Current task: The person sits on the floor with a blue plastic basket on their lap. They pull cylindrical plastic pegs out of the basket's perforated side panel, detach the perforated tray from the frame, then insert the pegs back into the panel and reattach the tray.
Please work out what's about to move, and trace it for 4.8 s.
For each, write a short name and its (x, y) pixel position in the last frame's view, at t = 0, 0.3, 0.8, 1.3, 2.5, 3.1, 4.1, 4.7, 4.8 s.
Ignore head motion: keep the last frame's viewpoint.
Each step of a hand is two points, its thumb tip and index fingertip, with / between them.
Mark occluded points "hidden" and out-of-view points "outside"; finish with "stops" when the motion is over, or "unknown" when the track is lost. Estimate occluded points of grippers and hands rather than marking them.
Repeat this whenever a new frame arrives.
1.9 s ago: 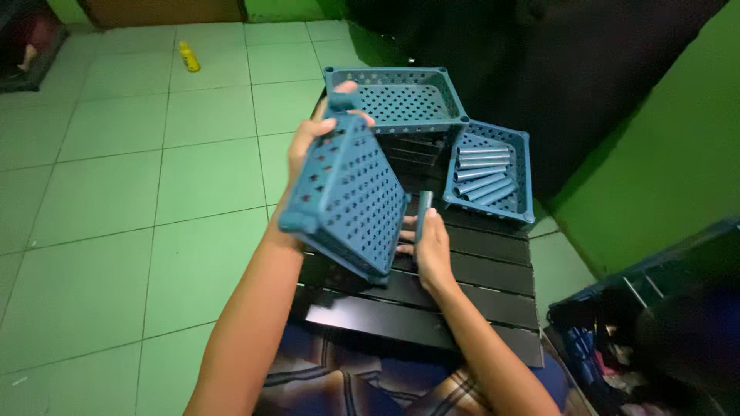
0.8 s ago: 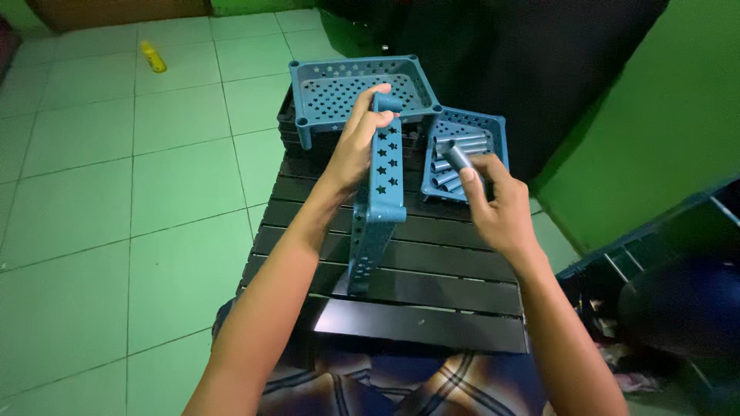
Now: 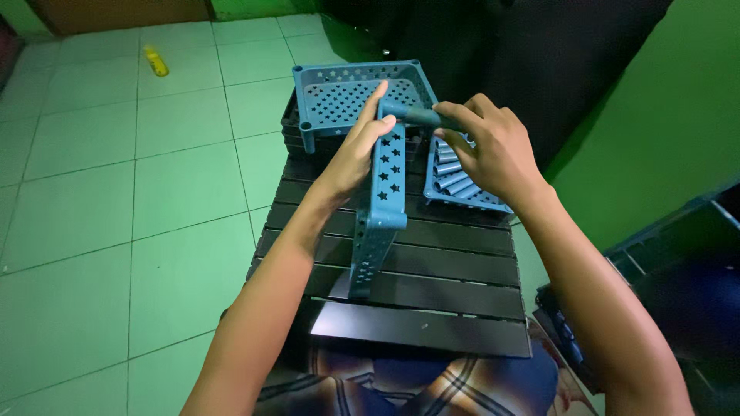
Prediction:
long blue plastic peg: (438, 119) (435, 117) (431, 120) (425, 114) (425, 117) (430, 119) (417, 110) (429, 113) (433, 111)
left hand: (389, 119)/(382, 81) (392, 125)/(384, 88) (384, 126)/(381, 87) (377, 117)/(379, 78) (377, 121)/(381, 83) (387, 124)/(380, 85) (378, 130)/(385, 96) (389, 133)/(395, 106) (391, 131)/(398, 101)
right hand: (438, 135)/(438, 107) (436, 132)/(432, 105) (434, 137)/(440, 115) (424, 133)/(428, 98) (418, 132)/(419, 105) (418, 135)/(415, 105) (419, 127)/(427, 102) (435, 127)/(434, 101) (432, 126)/(433, 102)

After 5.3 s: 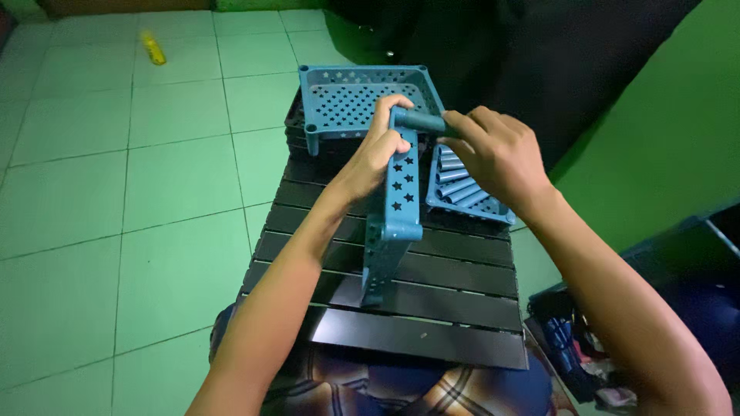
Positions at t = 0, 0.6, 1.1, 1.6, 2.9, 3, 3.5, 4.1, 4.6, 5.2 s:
left hand: (402, 141)/(410, 106) (402, 144)/(409, 102) (401, 140)/(407, 92) (403, 138)/(406, 85) (399, 141)/(401, 85) (401, 147)/(398, 89) (400, 145)/(397, 91) (402, 143)/(407, 93) (403, 148)/(398, 93) (406, 147)/(404, 88)
right hand: (442, 146)/(448, 116) (448, 140)/(449, 116) (444, 141)/(444, 108) (441, 144)/(438, 110) (431, 141)/(440, 116) (430, 138)/(440, 117) (432, 139)/(432, 121) (430, 138)/(444, 116) (435, 145)/(442, 121) (430, 140)/(458, 134)

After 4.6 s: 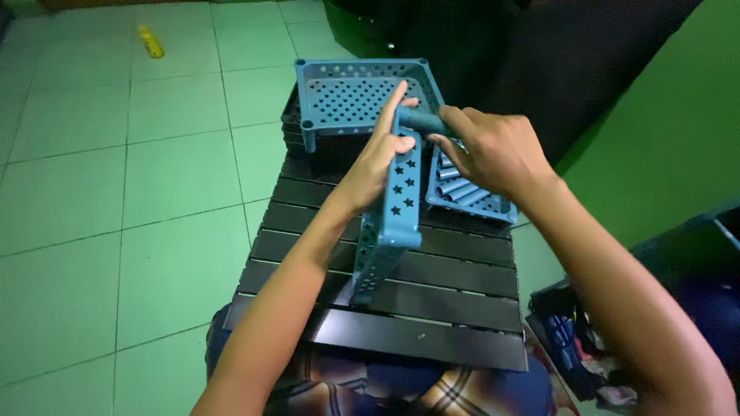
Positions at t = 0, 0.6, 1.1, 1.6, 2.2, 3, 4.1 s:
blue perforated plastic tray: (391, 210) (391, 210) (386, 208) (373, 204) (374, 196) (379, 194) (383, 194)
long blue plastic peg: (445, 126) (447, 127) (443, 124) (419, 113) (424, 104) (425, 105) (435, 105)
long blue plastic peg: hidden hidden hidden hidden hidden (490, 162) (484, 183)
left hand: (402, 146)/(397, 89) (404, 146)/(403, 83) (401, 143)/(398, 82) (367, 132)/(369, 97) (372, 126)/(378, 104) (373, 127)/(378, 93) (384, 136)/(400, 97)
right hand: (435, 143)/(442, 118) (430, 138)/(459, 132) (424, 128)/(440, 125) (511, 145)/(512, 151) (489, 173)/(497, 166) (474, 160)/(495, 160) (475, 211)/(482, 188)

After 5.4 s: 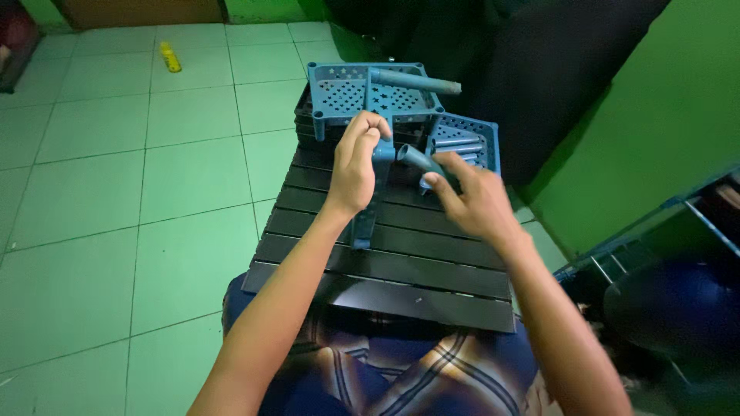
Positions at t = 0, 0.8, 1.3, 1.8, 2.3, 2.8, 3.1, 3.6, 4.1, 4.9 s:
long blue plastic peg: (435, 169) (425, 161) (420, 160) (414, 160) (419, 161) (417, 161) (420, 161) stops
right hand: (430, 178)/(435, 164) (425, 178)/(437, 146) (424, 176)/(427, 153) (418, 181)/(423, 152) (425, 173)/(426, 161) (420, 181)/(422, 147) (420, 177)/(425, 153) (419, 176)/(416, 151) (421, 177)/(419, 146) (411, 178)/(414, 152)

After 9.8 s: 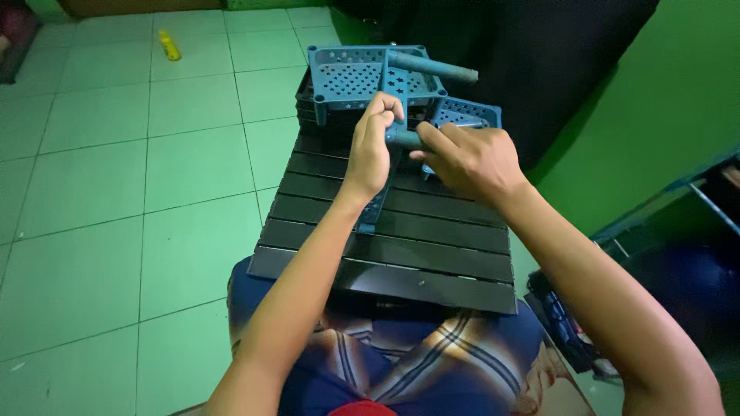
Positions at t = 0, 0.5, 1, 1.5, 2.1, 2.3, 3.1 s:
blue perforated plastic tray: (390, 141) (387, 142) (384, 139) (384, 140) (385, 141) (390, 147) (387, 180)
long blue plastic peg: (437, 68) (437, 69) (435, 69) (434, 65) (441, 70) (459, 88) hidden
long blue plastic peg: (432, 142) (429, 144) (422, 141) (422, 140) (429, 146) (440, 167) (446, 225)
left hand: (383, 114)/(394, 122) (383, 116)/(396, 122) (375, 113)/(385, 119) (376, 114)/(388, 118) (371, 49)/(370, 43) (392, 62)/(400, 53) (391, 92)/(407, 109)
right hand: (413, 156)/(423, 132) (413, 160)/(419, 130) (407, 150)/(421, 143) (406, 157)/(416, 135) (413, 154)/(415, 143) (454, 106)/(429, 134) (403, 38)/(408, 49)

